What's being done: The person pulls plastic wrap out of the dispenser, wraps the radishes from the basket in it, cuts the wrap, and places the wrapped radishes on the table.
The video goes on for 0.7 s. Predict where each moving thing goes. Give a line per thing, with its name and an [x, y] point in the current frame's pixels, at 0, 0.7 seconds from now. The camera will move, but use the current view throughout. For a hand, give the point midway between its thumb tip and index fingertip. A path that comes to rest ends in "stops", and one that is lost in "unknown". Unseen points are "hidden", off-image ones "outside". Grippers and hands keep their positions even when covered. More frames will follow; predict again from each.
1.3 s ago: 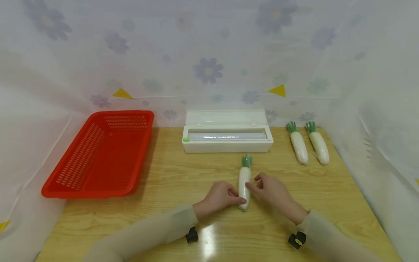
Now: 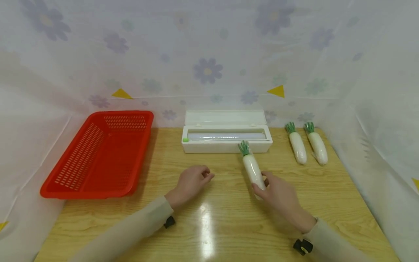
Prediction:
plastic-wrapped white radish: [252, 167] [286, 140]
right hand: [259, 180] [290, 153]

